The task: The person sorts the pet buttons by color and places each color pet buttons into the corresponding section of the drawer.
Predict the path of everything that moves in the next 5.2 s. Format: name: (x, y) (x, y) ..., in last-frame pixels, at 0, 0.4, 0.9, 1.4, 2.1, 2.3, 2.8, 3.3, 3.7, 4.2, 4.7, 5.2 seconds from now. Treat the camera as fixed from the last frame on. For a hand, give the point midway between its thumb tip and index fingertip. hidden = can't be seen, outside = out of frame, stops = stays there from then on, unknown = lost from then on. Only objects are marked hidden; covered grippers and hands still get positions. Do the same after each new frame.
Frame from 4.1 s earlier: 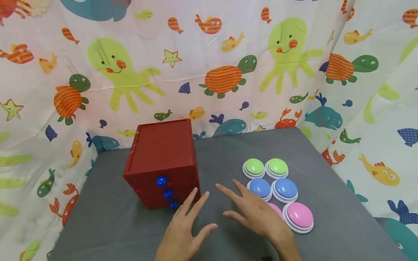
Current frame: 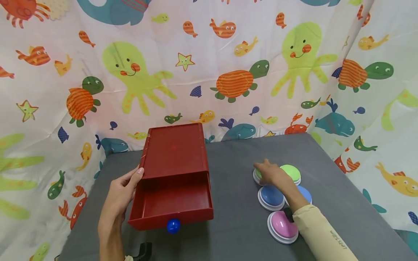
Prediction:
green pet button: (262, 175) (257, 162) (226, 155) (156, 187) (149, 200) (150, 203) (151, 206) (157, 205) stops
green pet button: (290, 174) (290, 174) (290, 174) (290, 174) (290, 174) (290, 174) (290, 174) (290, 174) (290, 174) (289, 174) (289, 174) (270, 149)
right hand: (258, 175) (253, 161) (222, 156) (156, 189) (150, 204) (151, 208) (147, 211) (166, 188) (243, 157) unknown

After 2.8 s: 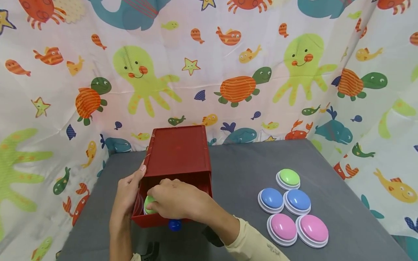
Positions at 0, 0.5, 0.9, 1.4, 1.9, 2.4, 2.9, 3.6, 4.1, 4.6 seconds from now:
green pet button: (289, 178) (289, 178) (289, 178) (289, 178) (289, 178) (272, 151) (217, 173) (194, 193) (191, 197) (193, 197)
right hand: (152, 207) (172, 185) (246, 159) unknown

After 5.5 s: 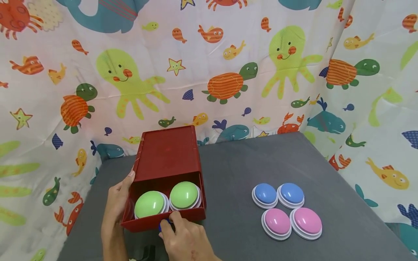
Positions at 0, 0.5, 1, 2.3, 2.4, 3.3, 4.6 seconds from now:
red drawer with blue knob: (167, 210) (166, 188) (165, 182) (168, 184) stops
red drawer with blue knob: hidden (156, 200) (156, 200) (170, 212) (169, 213) (169, 218) (176, 219)
right hand: (163, 228) (165, 197) (169, 190) (169, 227) (169, 231) (169, 241) (256, 196)

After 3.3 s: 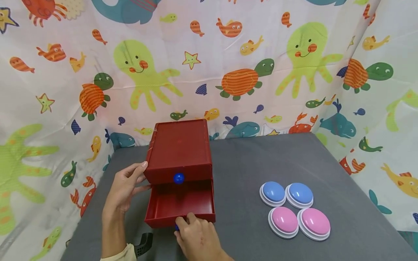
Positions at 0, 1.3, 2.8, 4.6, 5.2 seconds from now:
red drawer with blue knob: (181, 205) (190, 206) stops
blue pet button: (273, 193) (271, 193) (156, 200) (170, 207) (170, 207)
blue pet button: (300, 194) (300, 194) (300, 194) hidden (267, 180)
right hand: (178, 228) (264, 193) (157, 203) unknown

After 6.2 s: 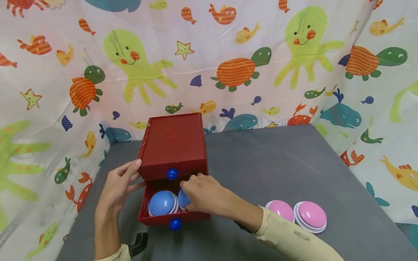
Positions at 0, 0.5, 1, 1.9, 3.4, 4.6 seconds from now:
red drawer with blue knob: (177, 208) (177, 208) (176, 204) (175, 201) (177, 182) (177, 182)
red drawer with blue knob: hidden hidden hidden hidden (178, 192) (179, 210)
right hand: (187, 199) (189, 196) (174, 235) (172, 228) (182, 201) (179, 245)

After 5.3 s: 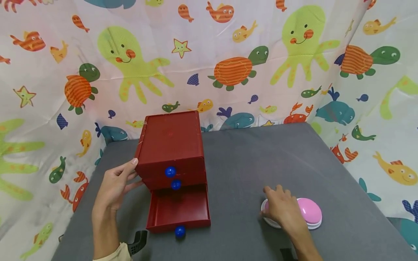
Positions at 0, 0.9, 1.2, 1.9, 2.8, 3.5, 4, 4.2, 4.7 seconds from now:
pink pet button: (274, 212) (255, 201) (223, 198) (163, 208) (162, 212) (165, 214) stops
right hand: (262, 202) (249, 199) (220, 196) (160, 211) (159, 214) (171, 211) (241, 181) (279, 183) (298, 203)

